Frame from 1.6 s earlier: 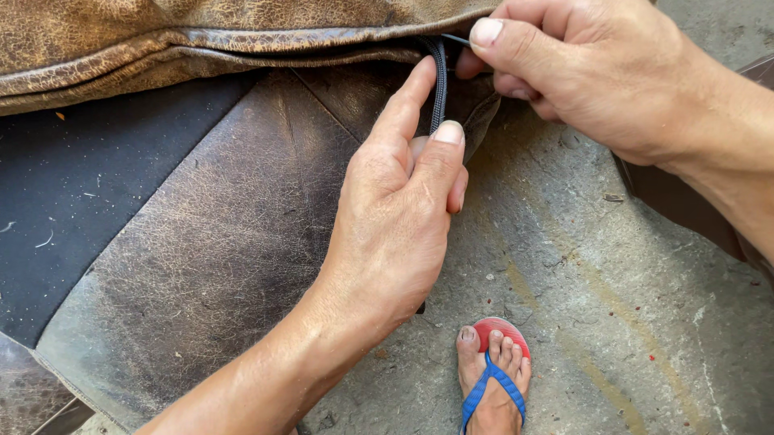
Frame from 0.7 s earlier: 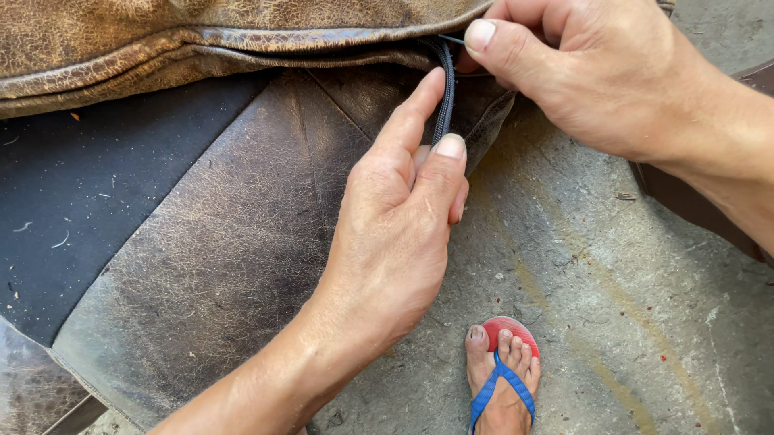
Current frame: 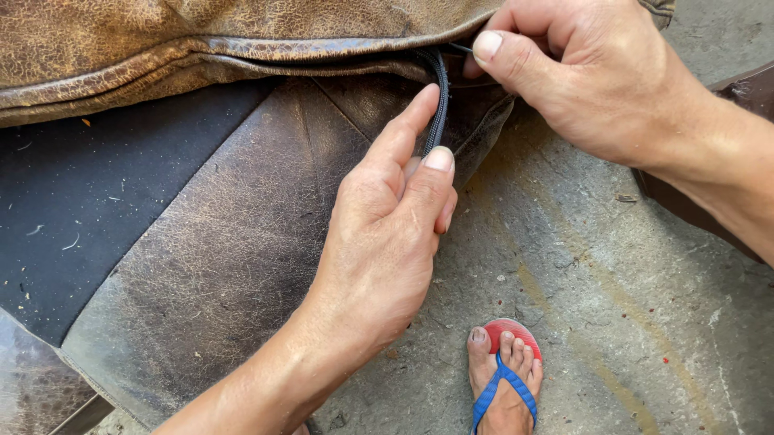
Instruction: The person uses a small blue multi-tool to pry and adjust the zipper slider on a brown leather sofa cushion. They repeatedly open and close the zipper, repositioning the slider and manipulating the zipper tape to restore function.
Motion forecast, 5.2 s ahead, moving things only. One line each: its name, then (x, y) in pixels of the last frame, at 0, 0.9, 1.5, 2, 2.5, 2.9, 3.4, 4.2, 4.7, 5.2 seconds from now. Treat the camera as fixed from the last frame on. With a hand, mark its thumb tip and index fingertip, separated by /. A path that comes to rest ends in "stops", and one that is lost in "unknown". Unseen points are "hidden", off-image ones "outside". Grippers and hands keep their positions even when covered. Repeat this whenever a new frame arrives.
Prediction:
blue-handled thread snips: (463, 48) (478, 53) (446, 89) (493, 118) (486, 224) outside outside outside outside outside
black zipper tape: (438, 121) (503, 159) (500, 175) (484, 153) (458, 167) (442, 95) (448, 89) stops
left hand: (451, 153)/(434, 88) (455, 189)/(434, 86) (461, 313)/(481, 237) outside/(466, 352) (463, 95)/(480, 116) (447, 109)/(468, 129) stops
right hand: (483, 46)/(483, 67) (492, 48)/(503, 68) (470, 92)/(477, 99) (456, 146)/(478, 121) (461, 228)/(472, 184) (512, 17)/outside outside outside outside (503, 4)/outside

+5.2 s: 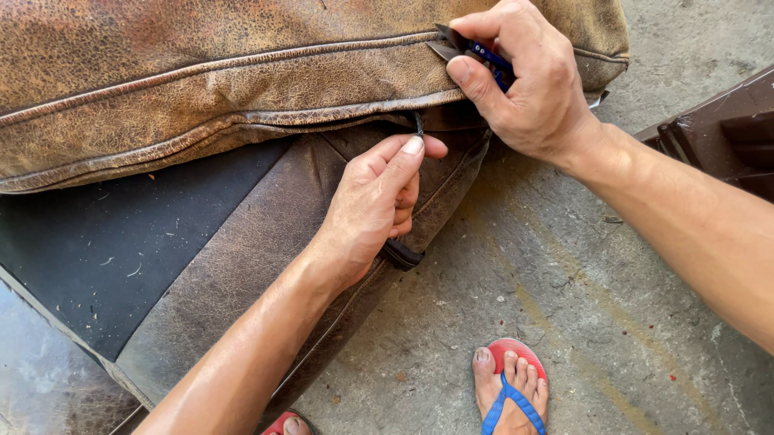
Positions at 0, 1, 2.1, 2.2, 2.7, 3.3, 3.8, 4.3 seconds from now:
blue-handled thread snips: (474, 52) (481, 68) (437, 135) (436, 133) (443, 143) (438, 145) (439, 144) (423, 135)
black zipper tape: (420, 130) (408, 140) (385, 151) (383, 149) (366, 154) (356, 152) (340, 131) (346, 131)
left hand: (416, 144)/(441, 159) (414, 152)/(436, 167) (376, 160)/(386, 216) (365, 158)/(379, 216) (345, 163)/(363, 221) (327, 161)/(348, 220) (305, 116)/(335, 184) (317, 117)/(346, 188)
right hand: (458, 63)/(471, 35) (469, 81)/(471, 52) (426, 144)/(434, 122) (431, 140)/(441, 125) (422, 148)/(439, 129) (417, 152)/(434, 130) (414, 145)/(431, 133) (400, 136)/(417, 126)

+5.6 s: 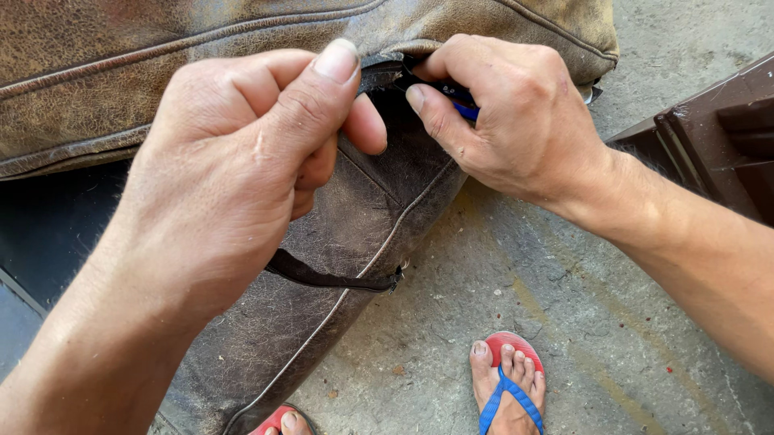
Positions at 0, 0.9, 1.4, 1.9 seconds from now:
blue-handled thread snips: (447, 94) (491, 115) (488, 131) (455, 171)
black zipper tape: (375, 77) (440, 181) (448, 106) (432, 129)
left hand: (341, 56)/(366, 148) (456, 229)/(456, 223) (400, 107)/(384, 67) (399, 42)/(375, 50)
right hand: (417, 94)/(437, 81) (453, 135)/(461, 123) (455, 134)/(473, 118) (455, 171)/(448, 141)

